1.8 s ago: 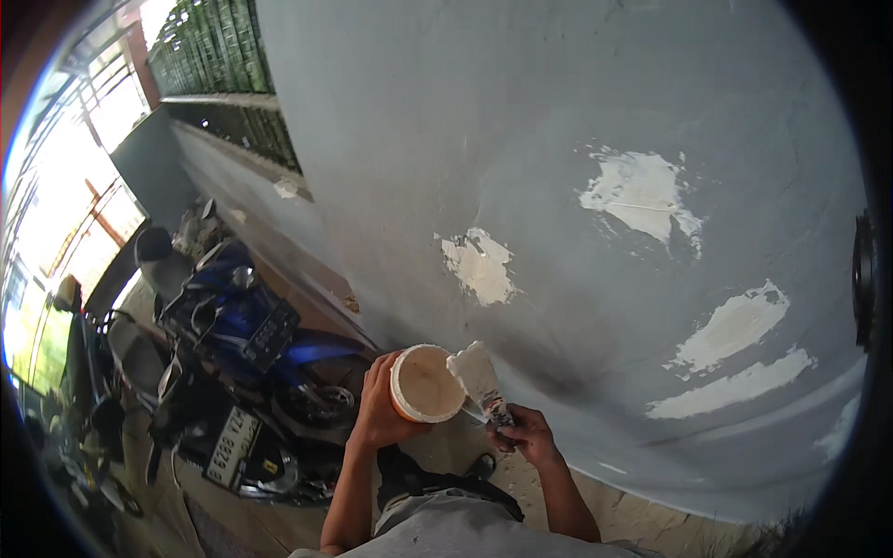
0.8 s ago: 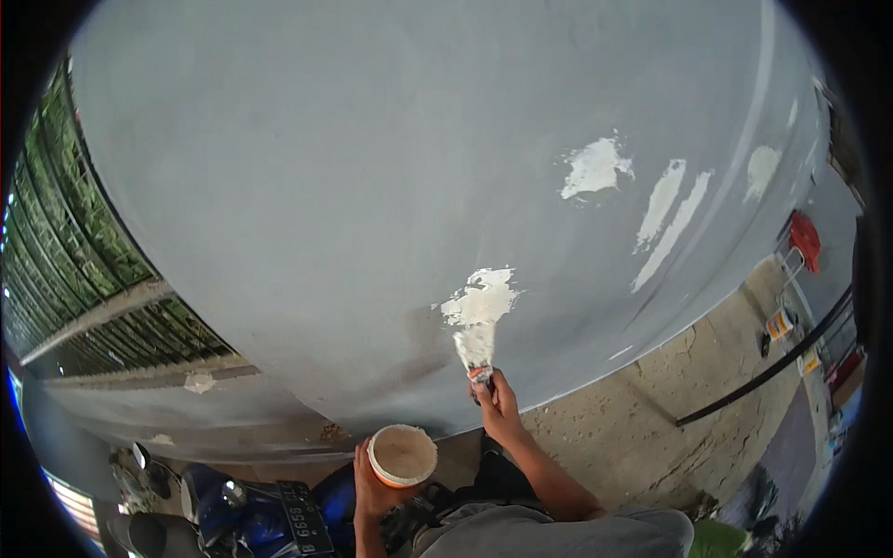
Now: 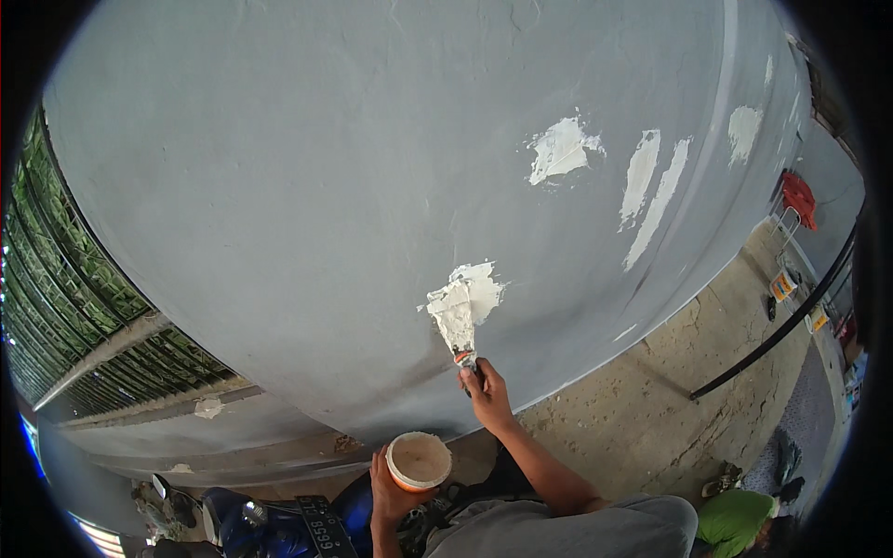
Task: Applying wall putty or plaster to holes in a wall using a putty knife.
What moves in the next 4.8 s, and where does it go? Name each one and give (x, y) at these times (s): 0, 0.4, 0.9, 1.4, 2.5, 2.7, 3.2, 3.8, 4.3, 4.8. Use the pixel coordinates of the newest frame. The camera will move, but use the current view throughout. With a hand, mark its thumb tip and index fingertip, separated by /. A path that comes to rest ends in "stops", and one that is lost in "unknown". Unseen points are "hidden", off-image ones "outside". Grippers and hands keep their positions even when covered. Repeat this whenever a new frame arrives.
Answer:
orange and white putty tub: (419, 463) (419, 464) (416, 464) (417, 462) (400, 434) (395, 442) (382, 441) (358, 436) (353, 442) (323, 436)
putty knife: (462, 345) (471, 334) (484, 354) (484, 310) (451, 433) (443, 453) (459, 463) (417, 430) (411, 449) (450, 461)
left hand: (436, 487)/(403, 445) (437, 488)/(404, 446) (433, 486)/(400, 446) (435, 485)/(402, 444) (417, 459)/(377, 413) (415, 461)/(369, 416) (404, 463)/(353, 420) (389, 458)/(335, 422) (380, 463)/(324, 429) (353, 456)/(292, 426)
right hand: (463, 370)/(461, 366) (472, 356)/(470, 350) (491, 371)/(492, 360) (512, 319)/(530, 303) (474, 432)/(463, 452) (462, 449)/(456, 468) (483, 463)/(482, 483) (438, 448)/(431, 422) (431, 469)/(424, 443) (471, 474)/(466, 455)

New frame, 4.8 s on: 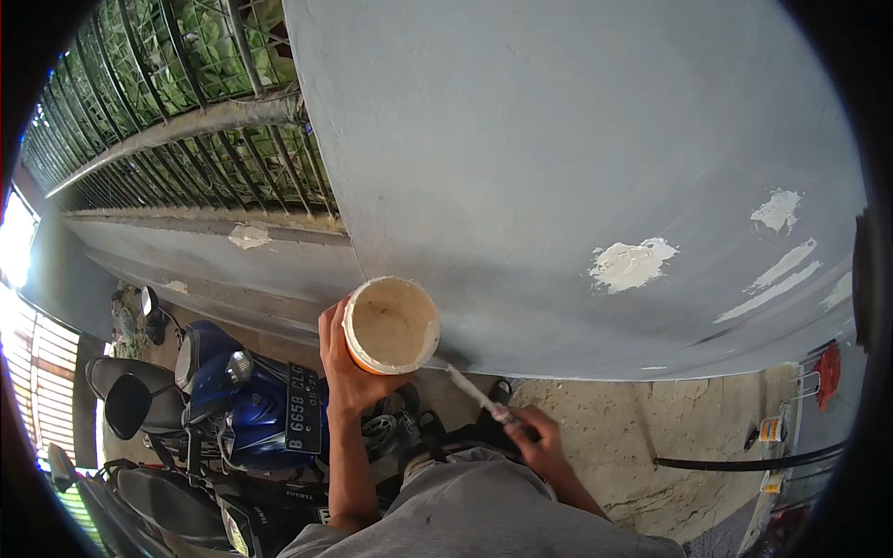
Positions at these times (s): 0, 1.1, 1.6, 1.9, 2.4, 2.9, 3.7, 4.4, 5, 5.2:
orange and white putty tub: (391, 326) (443, 372) (446, 370) (451, 369) (487, 364) (454, 380) (461, 385) stops
putty knife: (490, 405) (539, 374) (514, 392) (511, 400) (598, 355) (590, 300) (589, 294) (591, 294) (592, 315) (593, 301)
left hand: (411, 361)/(362, 300) (431, 395)/(463, 344) (429, 397)/(470, 345) (440, 400)/(453, 331) (480, 394)/(484, 328) (451, 415)/(448, 349) (455, 418)/(455, 355) stops
right hand: (504, 427)/(508, 406) (570, 380)/(551, 356) (547, 400)/(528, 377) (536, 418)/(527, 394) (589, 394)/(596, 366) (591, 327)/(576, 311) (593, 317)/(577, 316) (595, 311)/(578, 308) (594, 337)/(573, 341) (596, 323)/(573, 329)

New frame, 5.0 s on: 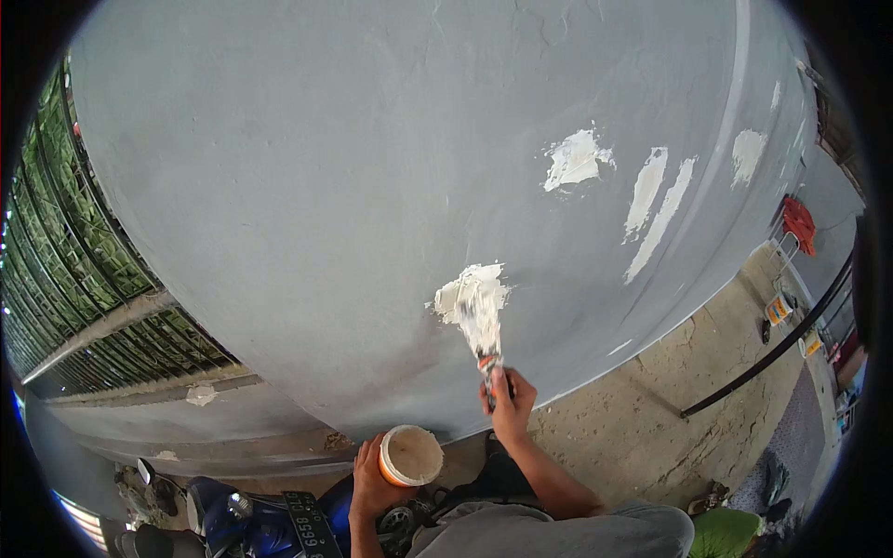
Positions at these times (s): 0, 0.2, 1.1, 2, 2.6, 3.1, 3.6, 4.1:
putty knife: (487, 350) (480, 339) (469, 361) (490, 362) (490, 374) (514, 327) (534, 350) (539, 339)
right hand: (496, 368)/(483, 380) (489, 356)/(476, 370) (479, 377)/(466, 394) (501, 375)/(491, 389) (510, 391)/(518, 379) (534, 346)/(544, 338) (554, 368)/(560, 361) (557, 354)/(566, 347)

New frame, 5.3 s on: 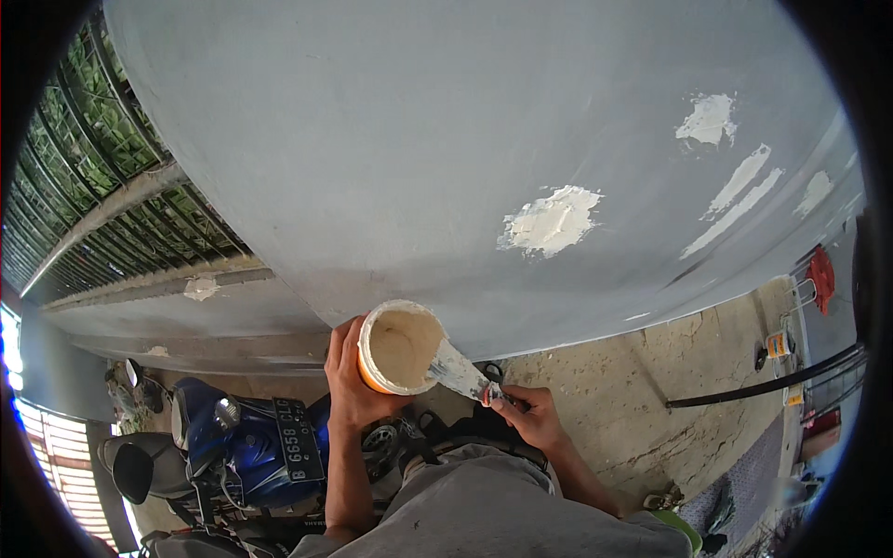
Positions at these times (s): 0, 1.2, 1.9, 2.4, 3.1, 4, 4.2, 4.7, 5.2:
orange and white putty tub: (400, 349) (391, 353) (388, 356) (410, 348) (407, 372) (400, 376) (400, 375) (404, 380) (393, 385)
putty knife: (477, 386) (472, 347) (458, 374) (501, 353) (546, 254) (580, 276) (562, 291) (517, 270) (501, 293)
left hand: (416, 381)/(377, 318) (390, 382)/(370, 316) (387, 386)/(368, 322) (417, 382)/(386, 316) (419, 405)/(385, 345) (412, 410)/(376, 353) (411, 409)/(377, 352) (415, 415)/(381, 354) (409, 417)/(372, 358)
right hand: (490, 403)/(487, 395) (502, 364)/(493, 342) (488, 382)/(482, 372) (526, 375)/(505, 365) (545, 281)/(554, 256) (562, 297)/(561, 283) (552, 305)/(535, 303) (491, 280)/(484, 287) (475, 298)/(472, 302)

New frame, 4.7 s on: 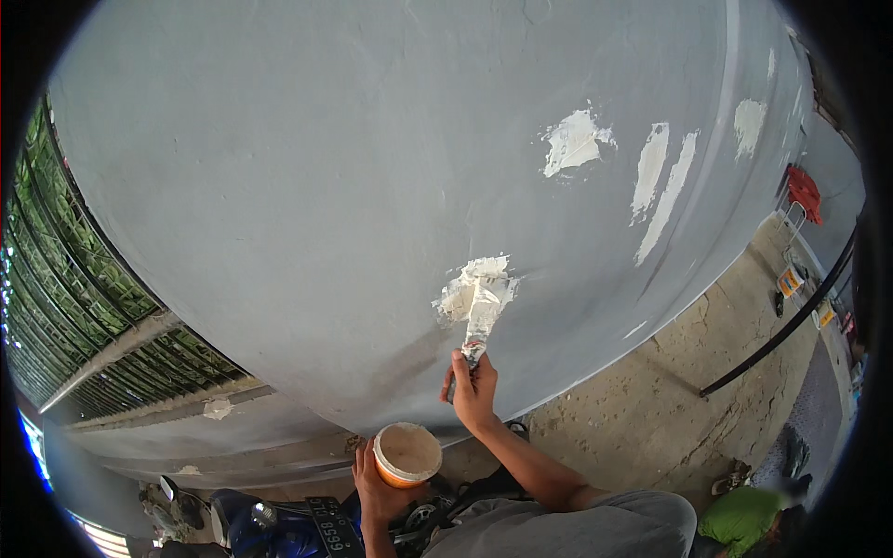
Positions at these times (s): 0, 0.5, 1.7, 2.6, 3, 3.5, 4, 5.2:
orange and white putty tub: (407, 456) (400, 462) (402, 465) (408, 461) (423, 457) (505, 429) (591, 424) (543, 424)
putty knife: (476, 338) (468, 361) (482, 378) (515, 366) (563, 333) (622, 388) (642, 447) (627, 464)
left hand: (426, 484)/(382, 439) (422, 487)/(375, 444) (422, 490)/(383, 448) (428, 487)/(387, 442) (439, 484)/(406, 438) (506, 462)/(501, 402) (592, 459)/(586, 397) (518, 448)/(552, 394)
right hand: (455, 353)/(452, 361) (446, 372)/(445, 376) (474, 393)/(481, 389) (505, 385)/(518, 373) (554, 359)/(567, 347) (615, 419)/(613, 405) (654, 460)/(648, 451) (626, 487)/(628, 481)

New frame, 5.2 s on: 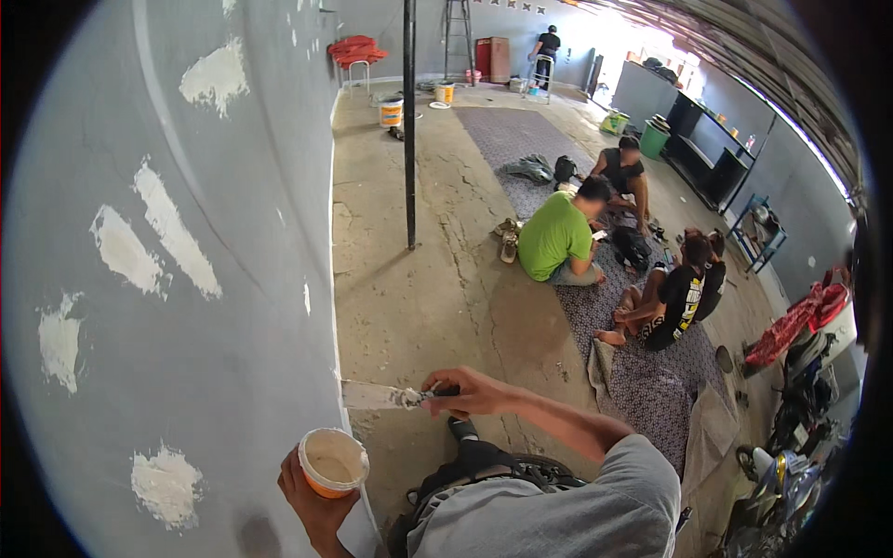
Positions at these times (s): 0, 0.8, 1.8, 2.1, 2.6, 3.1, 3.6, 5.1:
orange and white putty tub: (332, 463) (346, 414) (365, 386) (348, 432) (333, 530) outside outside outside
putty knife: (402, 398) (460, 324) (402, 339) (375, 381) (298, 417) (236, 490) (238, 512) (218, 455)
left hand: (353, 490)/(302, 448) (366, 442)/(312, 398) (384, 405)/(334, 370) (374, 440)/(312, 434) (366, 525)/(305, 544) outside outside outside
right hand: (426, 407)/(424, 397) (481, 311)/(480, 301) (402, 311)/(406, 310) (377, 347)/(380, 349) (326, 435)/(298, 435) (248, 505)/(235, 485) (249, 521)/(234, 503) (235, 470)/(239, 472)

